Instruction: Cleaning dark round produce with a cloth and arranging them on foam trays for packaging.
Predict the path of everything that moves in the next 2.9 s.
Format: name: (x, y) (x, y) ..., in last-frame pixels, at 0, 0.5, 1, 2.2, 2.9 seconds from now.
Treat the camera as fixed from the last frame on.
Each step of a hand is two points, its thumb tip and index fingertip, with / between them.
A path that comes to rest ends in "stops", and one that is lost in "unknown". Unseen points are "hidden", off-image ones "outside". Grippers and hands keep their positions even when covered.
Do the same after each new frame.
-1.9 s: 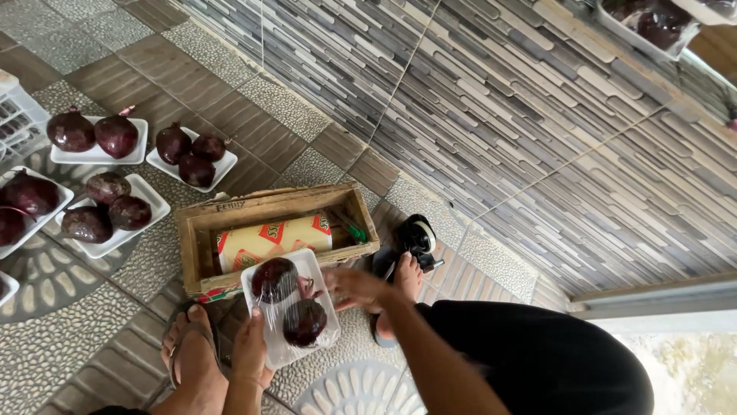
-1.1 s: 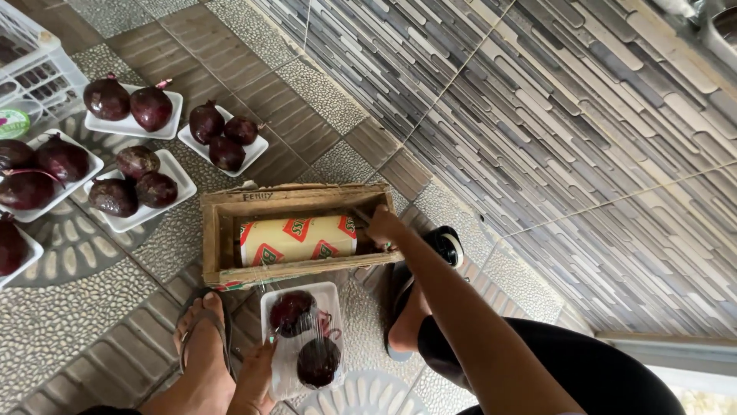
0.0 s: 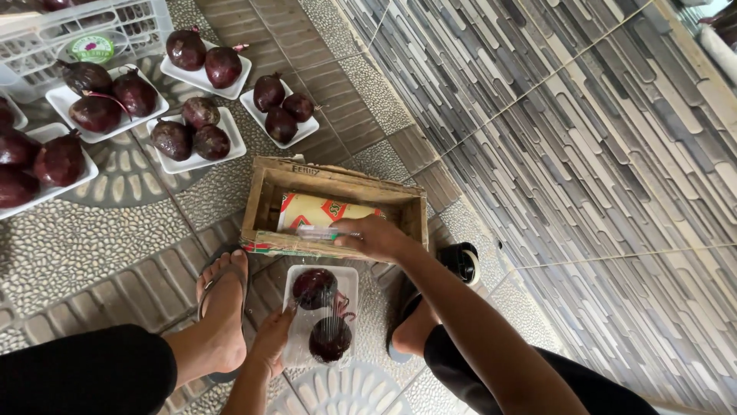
white foam tray with two beets in cling film: (321, 315) (316, 314) (313, 314) (307, 310) (324, 315)
knife with green handle: (326, 233) (330, 240) (401, 255) (393, 256) (399, 204)
right hand: (338, 241)/(331, 227) (342, 246)/(337, 231) (415, 263)/(409, 250) (402, 265)/(396, 251) (408, 218)/(405, 228)

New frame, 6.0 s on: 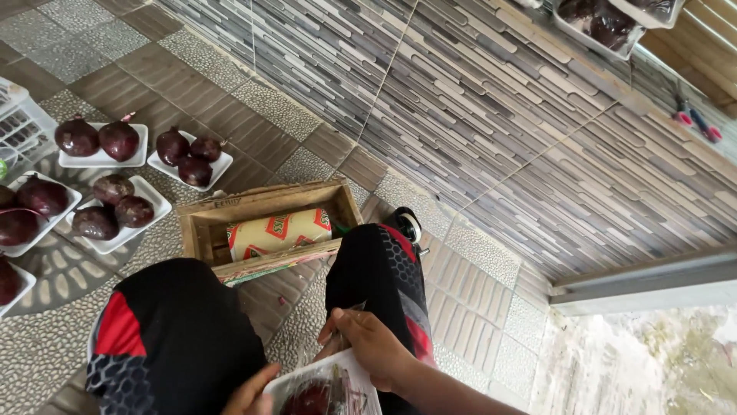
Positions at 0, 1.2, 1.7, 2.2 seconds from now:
white foam tray with two beets in cling film: (322, 394) (328, 363) (338, 356) (325, 369)
left hand: (269, 390)/(278, 365) (271, 339)/(277, 365) unknown
right hand: (334, 307)/(323, 337) (336, 289)/(327, 326) (348, 273)/(369, 318) (337, 282)/(355, 321)

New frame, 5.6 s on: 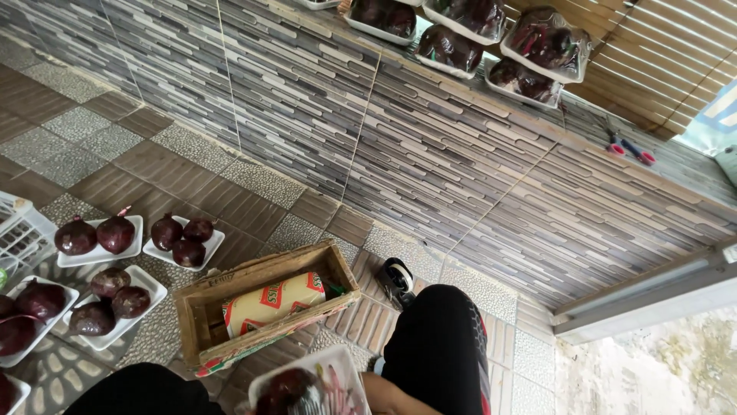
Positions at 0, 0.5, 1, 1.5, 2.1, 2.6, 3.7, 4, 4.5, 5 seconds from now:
white foam tray with two beets in cling film: hidden (305, 345) (298, 329) (296, 325) stops

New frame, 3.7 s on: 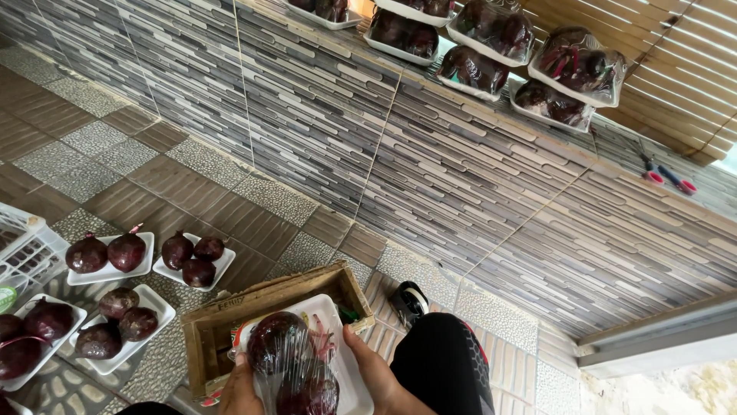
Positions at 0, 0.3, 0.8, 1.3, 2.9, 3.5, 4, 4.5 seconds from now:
white foam tray with two beets in cling film: (305, 367) (306, 366) (305, 365) (305, 365) (301, 366) (300, 371) (315, 336) (287, 339)
right hand: (347, 323)/(312, 344) (347, 323)/(313, 344) (348, 322)/(315, 342) (348, 322)/(314, 342) (345, 321)/(311, 345) (342, 324)/(318, 345) (369, 317)/(335, 319) (344, 354)/(312, 337)

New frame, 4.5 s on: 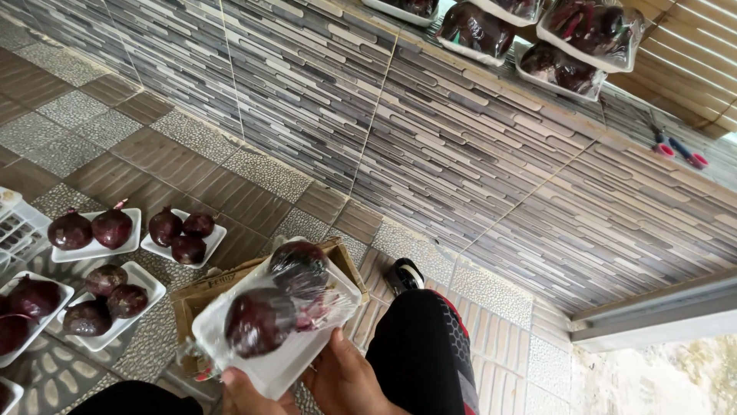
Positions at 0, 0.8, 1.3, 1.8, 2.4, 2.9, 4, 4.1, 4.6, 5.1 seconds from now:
white foam tray with two beets in cling film: (278, 316) (313, 370) (316, 353) (317, 343) (319, 343) (319, 344) (314, 341) (314, 341) (316, 341) (299, 335)
left hand: (223, 365)/(231, 344) (251, 338)/(272, 340) (247, 334)/(253, 319) (261, 334)/(255, 311) (260, 334)/(262, 303) (261, 337)/(261, 304) (261, 332)/(281, 320) (261, 331)/(282, 321) (271, 346)/(256, 299) (249, 349)/(253, 319)
right hand: (336, 331)/(303, 314) (334, 312)/(308, 336) (343, 298)/(322, 319) (345, 294)/(329, 310) (343, 296)/(328, 315) (343, 294)/(324, 316) (344, 294)/(327, 311) (343, 294)/(327, 310) (343, 293)/(327, 309) (337, 287)/(317, 299)

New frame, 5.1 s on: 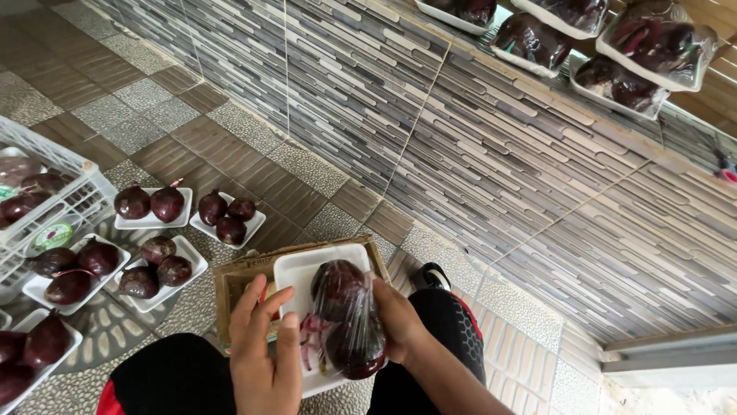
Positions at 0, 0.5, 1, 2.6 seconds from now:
white foam tray with two beets in cling film: (329, 317) (307, 335) (309, 334) (313, 321)
left hand: (290, 318)/(293, 293) (273, 320)/(286, 305) (264, 320)/(283, 310) outside/(175, 392)
right hand: (369, 276)/(349, 286) (340, 290)/(327, 307) (345, 292)/(331, 301) (341, 287)/(330, 300)

